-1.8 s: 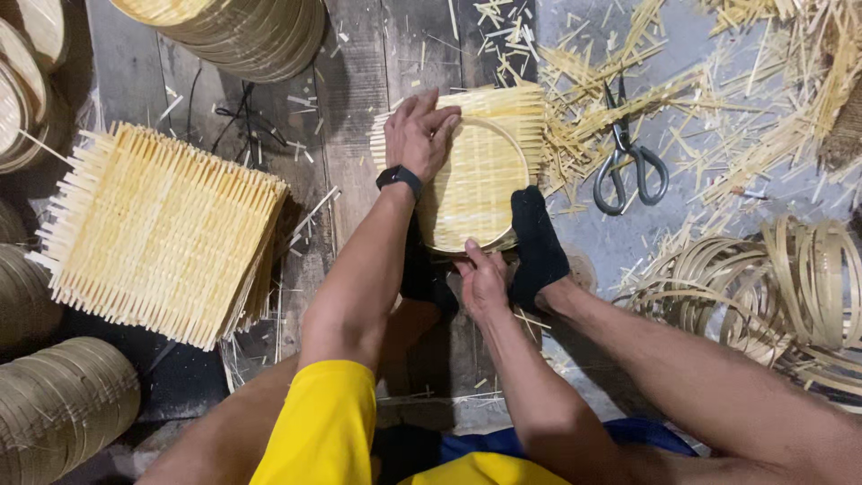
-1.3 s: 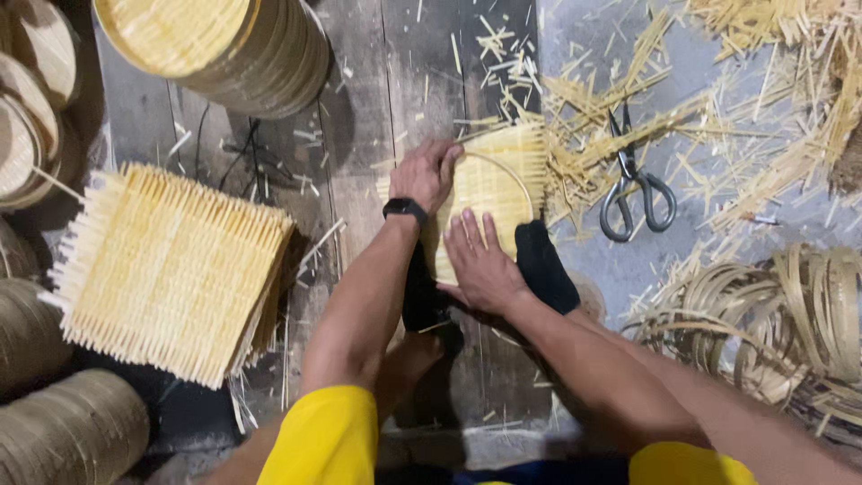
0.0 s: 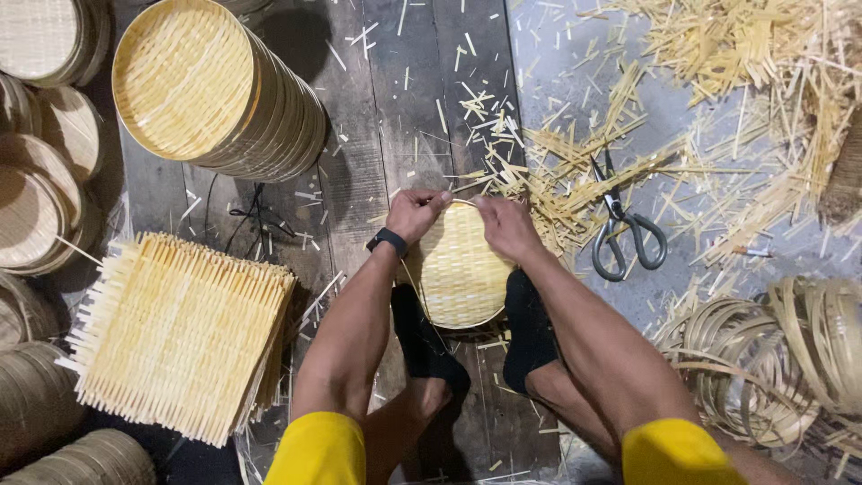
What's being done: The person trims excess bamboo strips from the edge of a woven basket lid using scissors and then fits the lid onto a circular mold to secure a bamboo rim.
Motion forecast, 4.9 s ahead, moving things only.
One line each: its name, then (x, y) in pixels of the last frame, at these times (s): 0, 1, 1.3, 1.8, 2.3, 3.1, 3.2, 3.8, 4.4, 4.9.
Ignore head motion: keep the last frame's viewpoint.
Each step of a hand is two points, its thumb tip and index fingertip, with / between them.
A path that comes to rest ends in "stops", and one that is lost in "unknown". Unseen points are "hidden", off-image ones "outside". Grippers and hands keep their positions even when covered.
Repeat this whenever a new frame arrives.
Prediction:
woven bamboo lid: (462, 263) (479, 296) (446, 285) (467, 270) (462, 282) (484, 283) (487, 280) (476, 279) stops
round wooden mold with block handle: hidden (454, 291) (441, 289) (467, 270) (464, 280) (486, 282) (488, 280) (480, 280) stops
black-handled scissors: (617, 217) (617, 217) (604, 218) (604, 269) (534, 300) (544, 247) (538, 241) (552, 246) (542, 249) (542, 245)
left hand: (449, 197)/(446, 197) (454, 342)/(459, 308) (424, 322)/(411, 289) (492, 305)/(465, 239) (486, 308)/(465, 242) (509, 307)/(485, 242) (501, 314)/(489, 246) (512, 288)/(477, 240) (492, 313)/(498, 261) (503, 298)/(490, 261)
right hand: (479, 201)/(480, 214) (636, 285)/(651, 281) (600, 267)/(627, 247) (590, 291)/(594, 297) (522, 303)/(536, 323) (554, 265)/(578, 241) (556, 263)/(581, 249) (566, 264)/(584, 244) (561, 258)/(572, 250) (562, 269)/(578, 243)

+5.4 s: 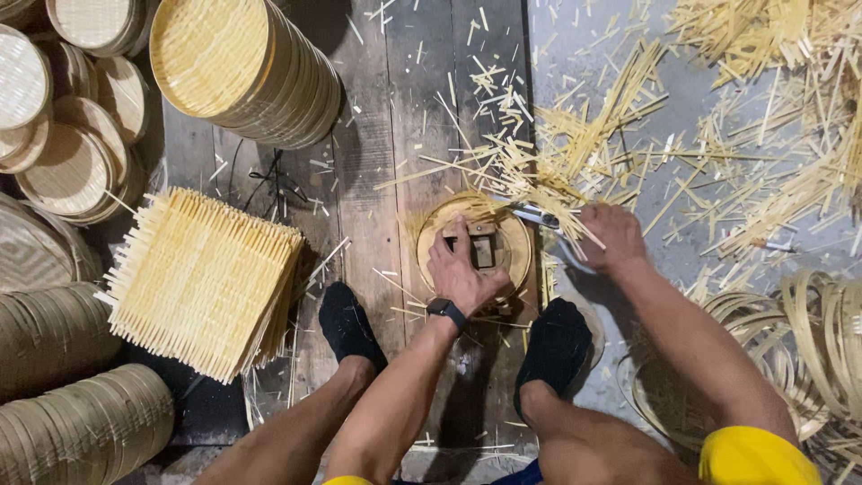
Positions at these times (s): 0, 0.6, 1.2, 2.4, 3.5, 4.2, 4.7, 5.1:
woven bamboo lid: (474, 249) (472, 253) (472, 253) (470, 264) (493, 272) (487, 272) (484, 252) (479, 242)
round wooden mold with block handle: (475, 251) (475, 255) (473, 255) (473, 265) (489, 277) (486, 276) (483, 252) (487, 249)
black-handled scissors: (548, 221) (549, 223) (554, 220) (551, 225) (621, 191) stops
thin bamboo rim hoop: hidden hidden hidden hidden (493, 272) (487, 272) (484, 252) (479, 242)
left hand: (507, 272)/(458, 213) (486, 291)/(479, 218) (503, 269)/(485, 231) (493, 295)/(501, 285) (494, 214)/(485, 211) (438, 258)/(429, 254) (450, 282)/(457, 278) (443, 271)/(446, 272)
right hand: (573, 231)/(586, 224) (573, 229)/(576, 229) (567, 230)/(583, 224) (568, 237)/(580, 225) (532, 249)/(540, 252) (535, 268)/(545, 270) (524, 275)/(525, 285) (529, 264)/(537, 266)

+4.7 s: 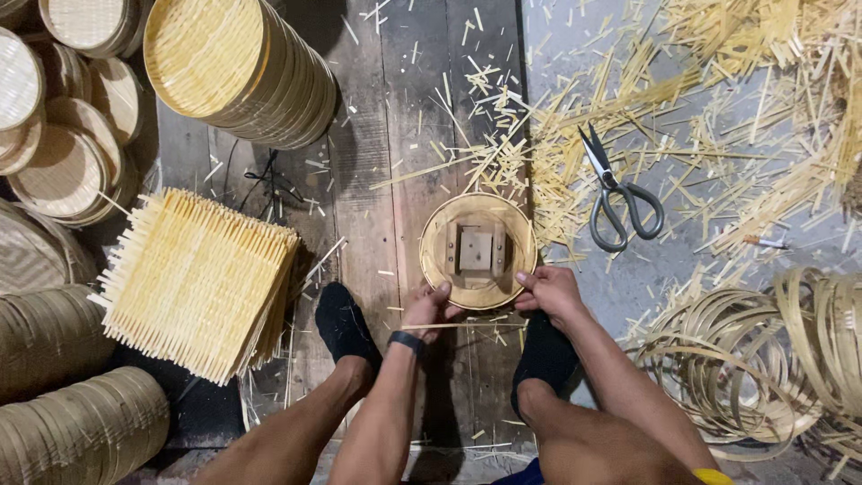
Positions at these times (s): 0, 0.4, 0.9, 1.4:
left hand: (445, 281)/(452, 277) (437, 269)/(441, 270) (449, 219)/(451, 227) (428, 213)/(432, 218)
right hand: (518, 272)/(519, 283) (522, 261)/(530, 263) (463, 293)/(518, 219) (455, 290)/(495, 230)

